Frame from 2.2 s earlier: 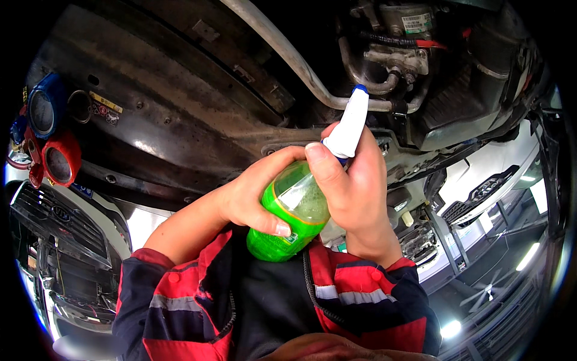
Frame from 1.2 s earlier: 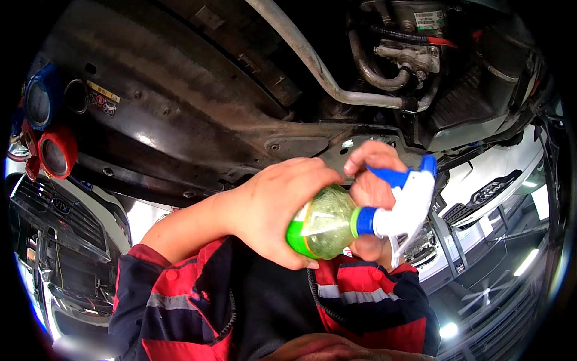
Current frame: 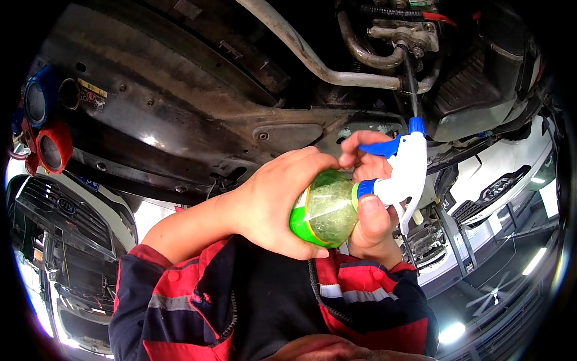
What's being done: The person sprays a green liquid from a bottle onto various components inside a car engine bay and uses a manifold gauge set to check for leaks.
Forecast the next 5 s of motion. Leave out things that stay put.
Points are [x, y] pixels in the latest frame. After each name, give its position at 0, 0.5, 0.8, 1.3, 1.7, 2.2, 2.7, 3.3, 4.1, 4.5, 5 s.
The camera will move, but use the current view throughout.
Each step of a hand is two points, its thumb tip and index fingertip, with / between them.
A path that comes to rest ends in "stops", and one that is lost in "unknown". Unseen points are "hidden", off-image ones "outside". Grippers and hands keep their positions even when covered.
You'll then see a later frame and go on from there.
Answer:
green spray bottle with white and blue trigger: [332, 208] [329, 208] [332, 206] [338, 207] [354, 200] [369, 193] [368, 193] [357, 204] [331, 242] [325, 250] [327, 263]
left hand: [316, 245]/[340, 168] [315, 246]/[338, 170] [317, 242]/[338, 167] [319, 242]/[348, 168] [335, 240]/[360, 161] [351, 234]/[366, 156] [355, 231]/[369, 156] [342, 236]/[360, 170] [319, 259]/[336, 210] [200, 175]/[170, 141] [147, 153]/[122, 130]
right hand: [350, 203]/[367, 135] [347, 197]/[365, 138] [352, 201]/[375, 129] [360, 212]/[380, 139] [368, 183]/[386, 138] [383, 166]/[396, 128] [388, 173]/[396, 123] [363, 197]/[382, 144] [326, 262]/[355, 217] [316, 276]/[326, 261] [335, 268]/[344, 239]

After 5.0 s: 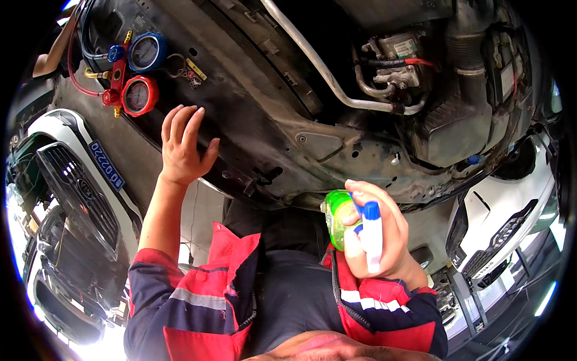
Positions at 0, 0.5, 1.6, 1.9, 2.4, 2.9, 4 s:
green spray bottle with white and blue trigger: [343, 221] [333, 210] [334, 207] [338, 201] [371, 211] [359, 221] [248, 131]
left hand: [207, 139]/[201, 110] [198, 142]/[193, 115] [202, 140]/[197, 116] [196, 139]/[195, 115] [192, 133]/[193, 111] [199, 130]/[193, 108] [220, 147]/[216, 123]
right hand: [350, 231]/[356, 194] [342, 202]/[340, 170] [337, 200]/[336, 171] [344, 189]/[345, 157] [398, 200]/[405, 176] [378, 220]/[387, 187] [270, 105]/[271, 78]

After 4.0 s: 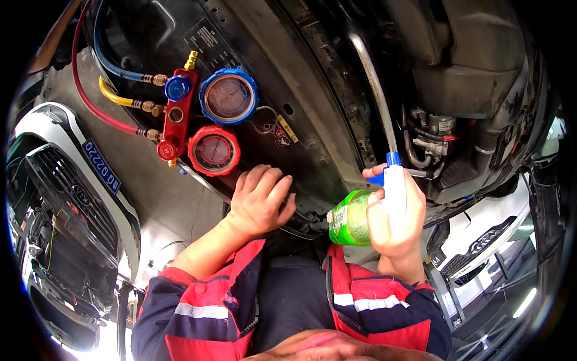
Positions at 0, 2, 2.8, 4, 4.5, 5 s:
green spray bottle with white and blue trigger: [357, 218] [357, 177] [375, 221] [361, 247] [352, 280] [314, 197]
left hand: [287, 195]/[290, 177] [287, 206]/[293, 186] [284, 205]/[290, 187] [276, 190]/[281, 177] [254, 224]/[248, 215] [240, 296]/[236, 294]
right hand: [377, 202]/[375, 172] [371, 152]/[369, 126] [394, 246]/[416, 204] [354, 284]/[380, 275] [346, 275]/[367, 274] [352, 174]/[335, 144]

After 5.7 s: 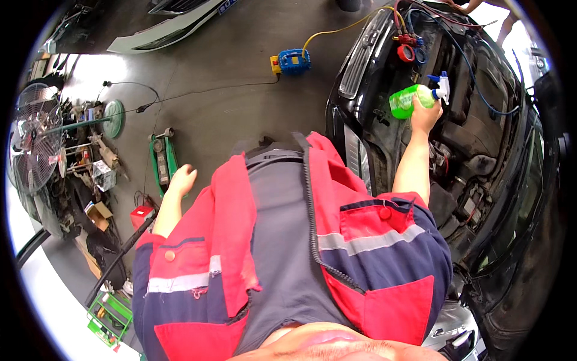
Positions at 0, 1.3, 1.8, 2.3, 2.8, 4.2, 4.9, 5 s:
green spray bottle with white and blue trigger: [413, 100] [419, 90] [420, 88] [392, 70] [395, 63] hidden hidden hidden
left hand: [196, 171]/[192, 169] [224, 187]/[215, 183] [224, 201]/[218, 199] [198, 209]/[195, 210] [188, 184]/[184, 185] [126, 137]/[129, 142] [96, 113]/[100, 117] [91, 113]/[95, 117]
right hand: [417, 96]/[431, 95] [420, 86]/[443, 90] [439, 80]/[449, 79] [392, 91]/[408, 76] [388, 73]/[412, 68] [188, 29]/[197, 26] [117, 38]/[124, 34] [115, 41]/[123, 38]

